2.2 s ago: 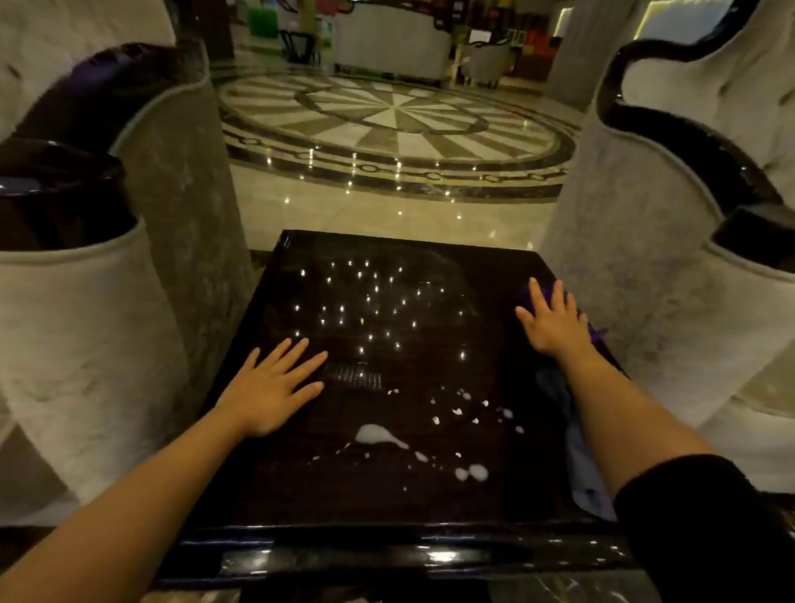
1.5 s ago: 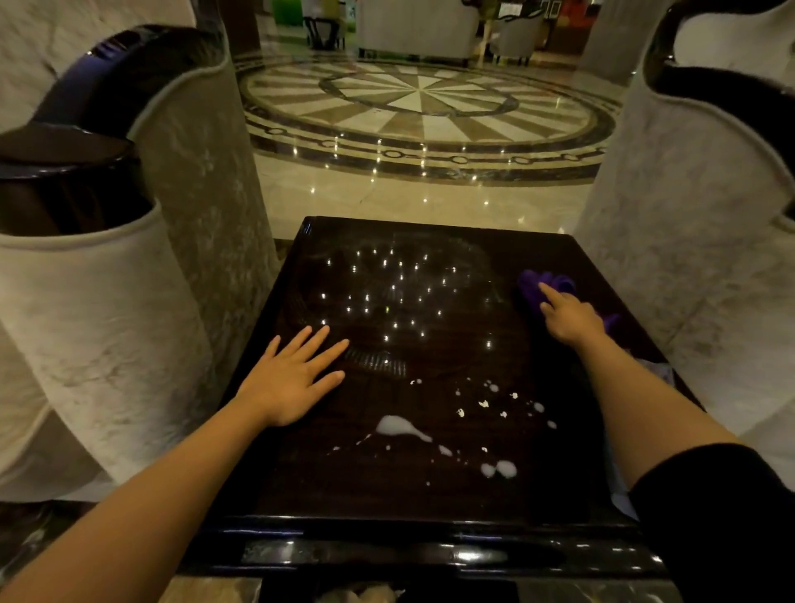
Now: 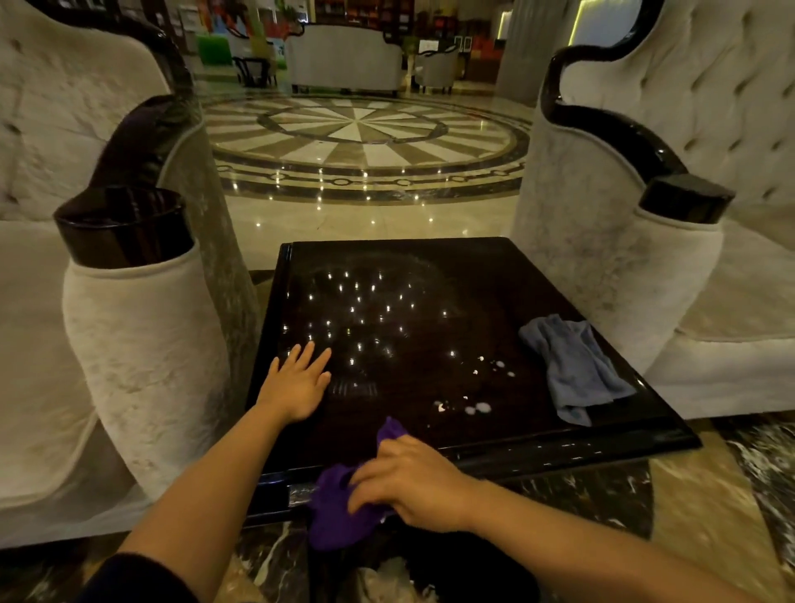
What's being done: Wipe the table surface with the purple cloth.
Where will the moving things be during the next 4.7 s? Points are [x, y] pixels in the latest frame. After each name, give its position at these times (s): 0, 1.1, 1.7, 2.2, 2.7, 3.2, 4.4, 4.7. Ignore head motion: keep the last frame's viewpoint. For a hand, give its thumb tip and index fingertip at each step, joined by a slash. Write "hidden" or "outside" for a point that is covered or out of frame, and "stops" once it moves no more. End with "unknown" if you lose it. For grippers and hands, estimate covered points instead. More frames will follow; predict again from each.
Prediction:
purple cloth: [352, 494] [486, 335] [416, 405] [389, 488] [439, 451] [450, 457] [458, 435] [472, 396]
left hand: [325, 371]/[324, 344] [328, 369]/[326, 343] [327, 370]/[324, 344] [334, 374]/[328, 343] [387, 577]/[418, 494] [437, 546]/[452, 477] [414, 552]/[426, 521] [446, 478]/[454, 425]
right hand: [376, 488]/[344, 495] [489, 345]/[484, 324] [422, 418]/[407, 391] [403, 506]/[388, 471] [432, 446]/[430, 432] [443, 448]/[439, 426] [452, 422]/[448, 404] [468, 383]/[463, 364]

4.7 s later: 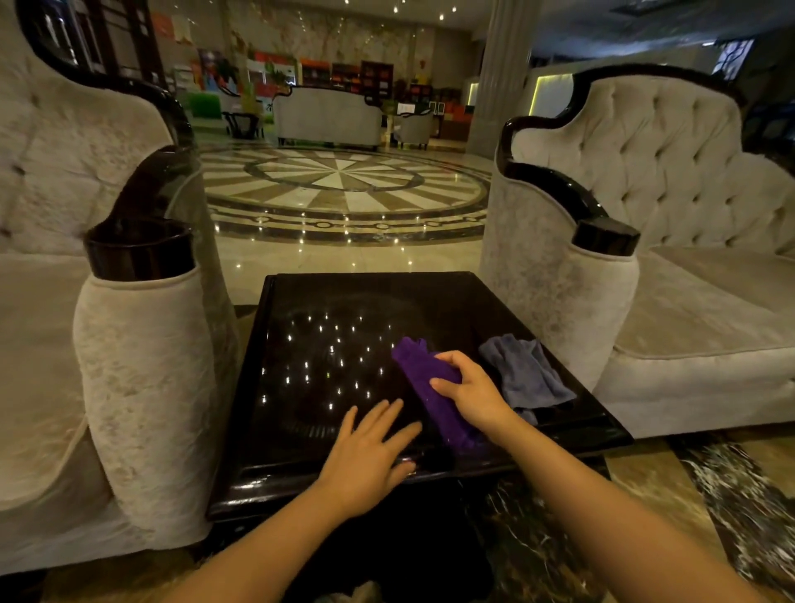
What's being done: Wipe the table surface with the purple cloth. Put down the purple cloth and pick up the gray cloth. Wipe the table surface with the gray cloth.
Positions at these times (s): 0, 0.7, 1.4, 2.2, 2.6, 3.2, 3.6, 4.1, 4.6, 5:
purple cloth: [432, 389] [487, 294] [481, 307] [489, 310] stops
gray cloth: [525, 374] [525, 374] [525, 374] [527, 369] [485, 359] [406, 344] [368, 379] [377, 462] [505, 361] [499, 366]
left hand: [411, 463]/[419, 419] [364, 353]/[357, 334] [362, 352]/[351, 330] [297, 386]/[291, 361] [298, 389]/[294, 364] [296, 390]/[292, 364] [294, 390]/[292, 365] [294, 391]/[291, 365] [302, 389]/[301, 363] [302, 389]/[303, 363]
right hand: [429, 378]/[424, 362] [486, 285]/[492, 275] [482, 306]/[488, 290] [497, 357]/[500, 341] [463, 341]/[456, 325] [378, 340]/[375, 330] [342, 392]/[326, 382] [356, 470]/[333, 466] [487, 337]/[489, 323] [478, 356]/[484, 341]

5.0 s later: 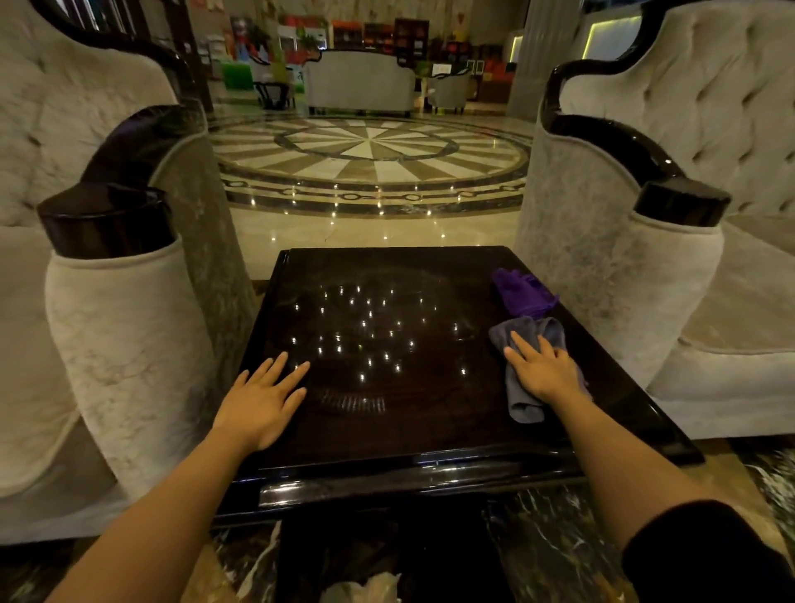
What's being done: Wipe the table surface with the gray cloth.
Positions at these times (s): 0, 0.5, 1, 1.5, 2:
gray cloth: [534, 366] [437, 421] [385, 424] [469, 356] [573, 361]
left hand: [302, 386]/[304, 355] [295, 387]/[296, 356] [295, 392]/[293, 360] [330, 376]/[327, 342] [371, 358]/[368, 329]
right hand: [508, 350]/[516, 332] [420, 418]/[408, 388] [369, 462]/[360, 415] [448, 343]/[444, 309] [559, 334]/[564, 318]

